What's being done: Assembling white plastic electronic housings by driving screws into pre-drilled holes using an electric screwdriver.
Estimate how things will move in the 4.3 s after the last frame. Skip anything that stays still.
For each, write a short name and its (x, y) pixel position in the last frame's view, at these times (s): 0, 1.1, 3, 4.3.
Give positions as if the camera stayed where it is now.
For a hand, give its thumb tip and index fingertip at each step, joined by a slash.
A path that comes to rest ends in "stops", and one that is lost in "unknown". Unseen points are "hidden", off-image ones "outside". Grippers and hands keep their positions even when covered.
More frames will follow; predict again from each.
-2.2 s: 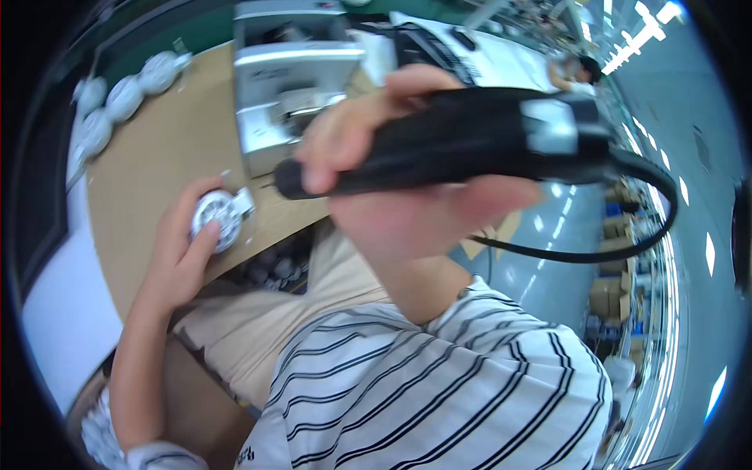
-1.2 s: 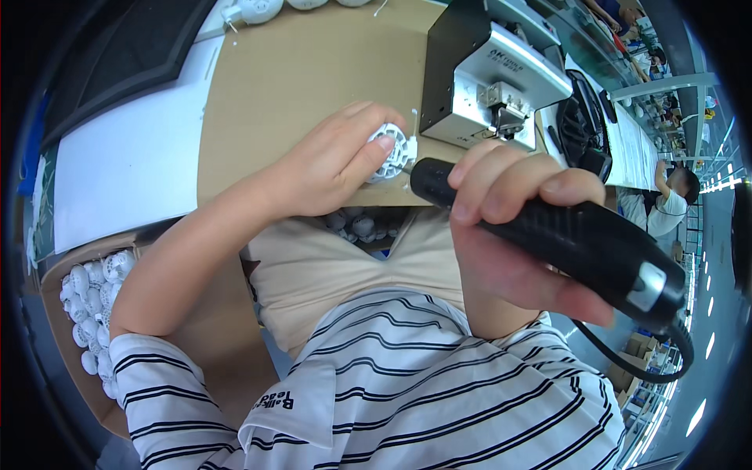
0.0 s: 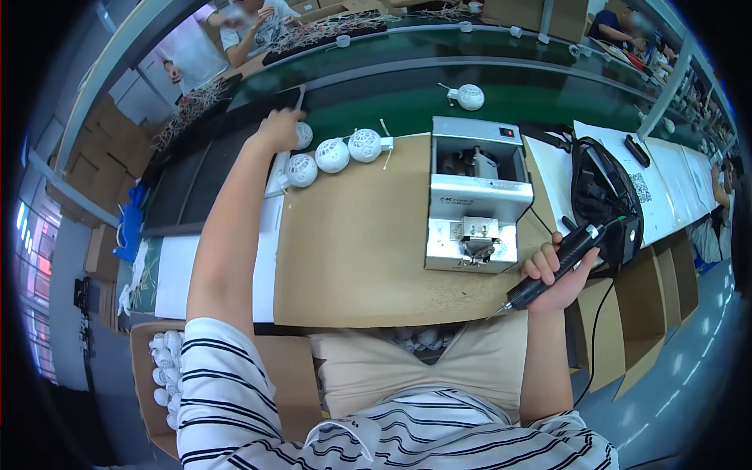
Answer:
black electric screwdriver: (555, 266) (556, 268) (548, 281) (555, 299)
round white plastic housing: (298, 135) (337, 189) (304, 195) (304, 195)
round white plastic housing: (469, 96) (469, 96) (405, 288) (397, 285)
left hand: (288, 137)/(298, 119) (336, 199)/(335, 173) (395, 310)/(401, 265) (394, 311)/(395, 268)
right hand: (593, 247)/(560, 236) (593, 250)/(562, 240) (609, 339)/(547, 215) (613, 392)/(574, 221)

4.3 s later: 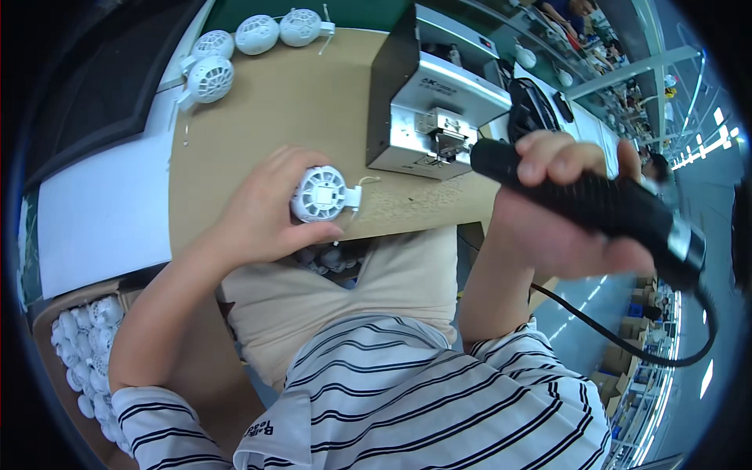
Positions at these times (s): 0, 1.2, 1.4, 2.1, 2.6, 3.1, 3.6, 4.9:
black electric screwdriver: (587, 202) (471, 219) (462, 215) (603, 136) (559, 200) (484, 232) (448, 222) (531, 180)
round white plastic housing: (318, 194) (329, 188) (329, 187) (319, 195) (316, 187) (332, 189) (341, 188) (351, 292)
left hand: (330, 224)/(334, 167) (334, 219)/(336, 165) (333, 216)/(333, 164) (333, 222)/(331, 167) (329, 218)/(329, 161) (330, 218)/(335, 165) (333, 213)/(338, 163) (347, 306)/(364, 266)
right hand: (637, 289)/(629, 136) (575, 308)/(499, 108) (574, 305)/(499, 107) (643, 233)/(646, 98) (623, 271)/(590, 123) (601, 318)/(553, 137) (561, 321)/(482, 132) (572, 165)/(551, 145)

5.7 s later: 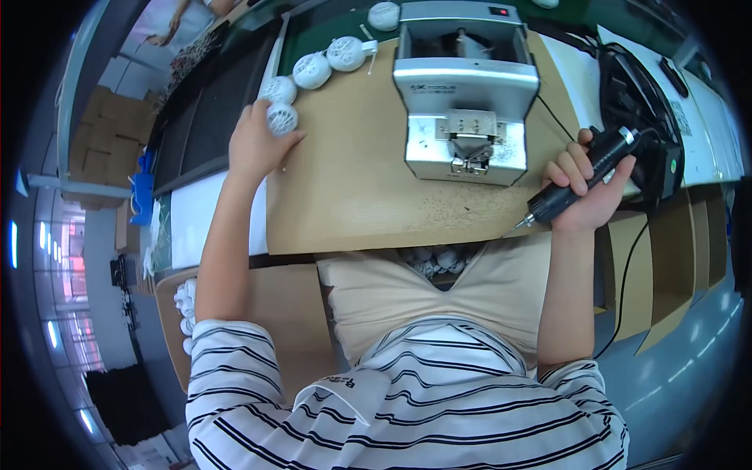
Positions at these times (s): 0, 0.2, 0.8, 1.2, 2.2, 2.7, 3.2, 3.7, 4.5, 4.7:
black electric screwdriver: (582, 174) (585, 172) (523, 233) (389, 252) (372, 248) (560, 176) (411, 246) (365, 247) (593, 178) (590, 181)
round white plastic housing: (280, 119) (302, 141) (382, 222) (384, 227) (389, 226) (376, 208) (384, 209) (384, 206) hidden hidden
left hand: (291, 132)/(269, 105) (311, 165)/(297, 117) (378, 245)/(391, 203) (380, 245)/(393, 204) (381, 243)/(393, 204) (382, 231)/(386, 190) (382, 231)/(388, 188) (386, 226)/(389, 187) (374, 295)/(394, 283) (323, 93)/(334, 76)
right hand: (627, 154)/(590, 134) (629, 156)/(591, 134) (673, 301)/(509, 113) (446, 427)/(302, 149) (458, 412)/(290, 197) (672, 327)/(529, 55) (524, 424)/(329, 138) (454, 395)/(301, 183) (639, 169)/(603, 143) (637, 167)/(598, 143)

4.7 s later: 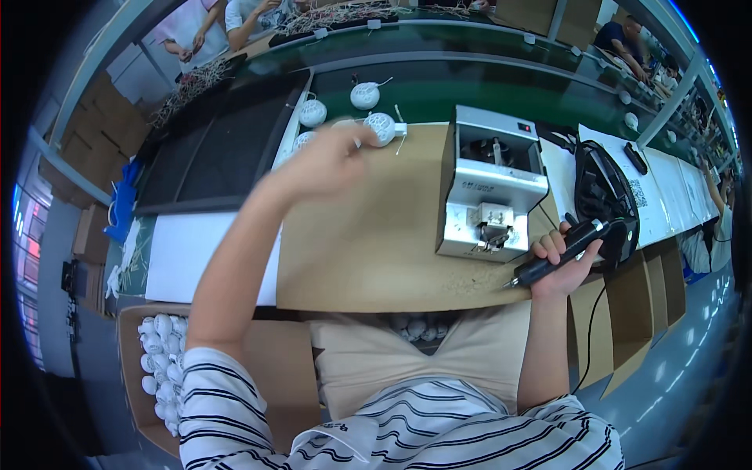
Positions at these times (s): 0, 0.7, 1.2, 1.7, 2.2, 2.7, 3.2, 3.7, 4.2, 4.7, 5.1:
black electric screwdriver: (559, 253) (555, 254) (552, 254) (555, 262) (558, 265) (558, 264) (557, 258) (557, 260) (554, 255) (586, 267) (575, 250)
round white plastic housing: (311, 113) (318, 158) (327, 206) (316, 211) stops
round white plastic housing: (365, 95) (310, 83) (359, 190) (356, 197) (356, 197) (356, 197) (356, 197) (356, 197) (362, 192) (394, 266) (395, 293)
left hand: (352, 167)/(361, 153) (316, 100)/(307, 72) (354, 194)/(352, 151) (295, 96)/(290, 97) (295, 82)/(295, 78) (362, 81)/(369, 77) (334, 8)/(320, 1) (318, 72)/(311, 76) (362, 188)/(359, 162) (383, 287)/(392, 231) (397, 302)/(399, 254)
right hand: (596, 237)/(568, 223) (590, 239)/(560, 223) (592, 235)/(562, 220) (593, 246)/(566, 231) (595, 251)/(567, 237) (596, 249)/(566, 235) (593, 248)/(562, 232) (593, 247)/(563, 232) (592, 236)/(560, 224) (636, 245)/(597, 218) (636, 297)/(575, 188)

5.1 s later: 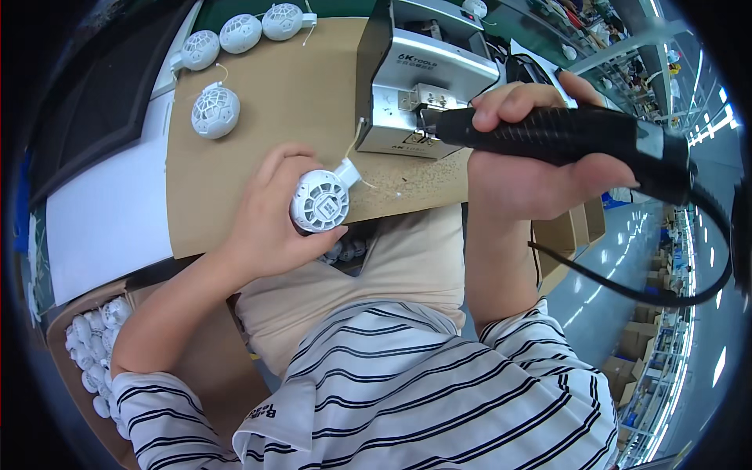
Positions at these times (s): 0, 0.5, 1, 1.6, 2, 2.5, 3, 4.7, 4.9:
black electric screwdriver: (562, 137) (551, 136) (470, 182) (452, 180) (547, 178) (555, 137) (467, 205) (571, 156) (591, 105)
round white plastic housing: (318, 201) (320, 184) (327, 191) (329, 192) (323, 188) stops
left hand: (322, 213)/(321, 150) (323, 206)/(326, 152) (323, 214)/(332, 162) (326, 213)/(333, 162) (327, 212)/(325, 165) stops
right hand: (627, 198)/(567, 70) (626, 217)/(552, 59) (604, 276)/(492, 55) (592, 281)/(462, 55) (640, 288)/(590, 80) (630, 217)/(559, 59) (590, 308)/(490, 95) (652, 273)/(648, 105) (658, 204)/(660, 92)

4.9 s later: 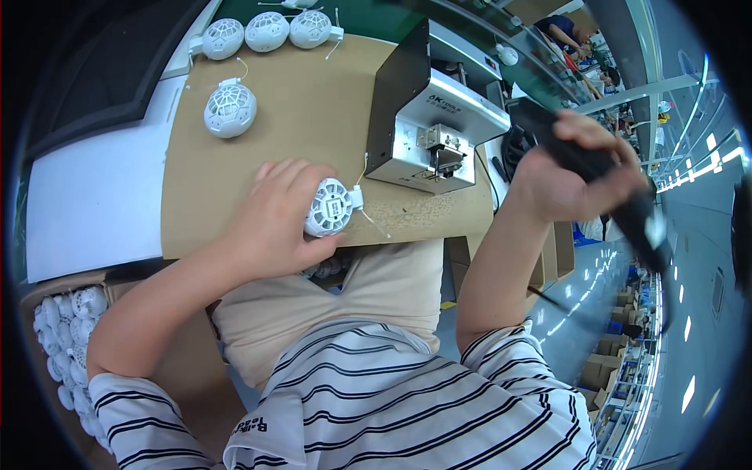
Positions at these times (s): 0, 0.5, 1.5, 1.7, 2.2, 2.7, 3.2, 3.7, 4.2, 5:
black electric screwdriver: (590, 168) (539, 227) (467, 214) (466, 216) (457, 211) (451, 213) (439, 230) (428, 232) (502, 225) (487, 204)
round white plastic housing: (328, 208) (329, 207) (334, 207) (333, 206) (335, 210) (336, 210) (336, 210) (337, 210) (350, 259) hidden
right hand: (634, 254)/(651, 163) (628, 256)/(613, 161) (552, 226)/(519, 140) (552, 237)/(523, 147) (535, 260)/(507, 143) (519, 299)/(507, 171) (496, 333)/(488, 206) (472, 305)/(483, 208) (560, 245)/(555, 197) (512, 187)/(502, 175)

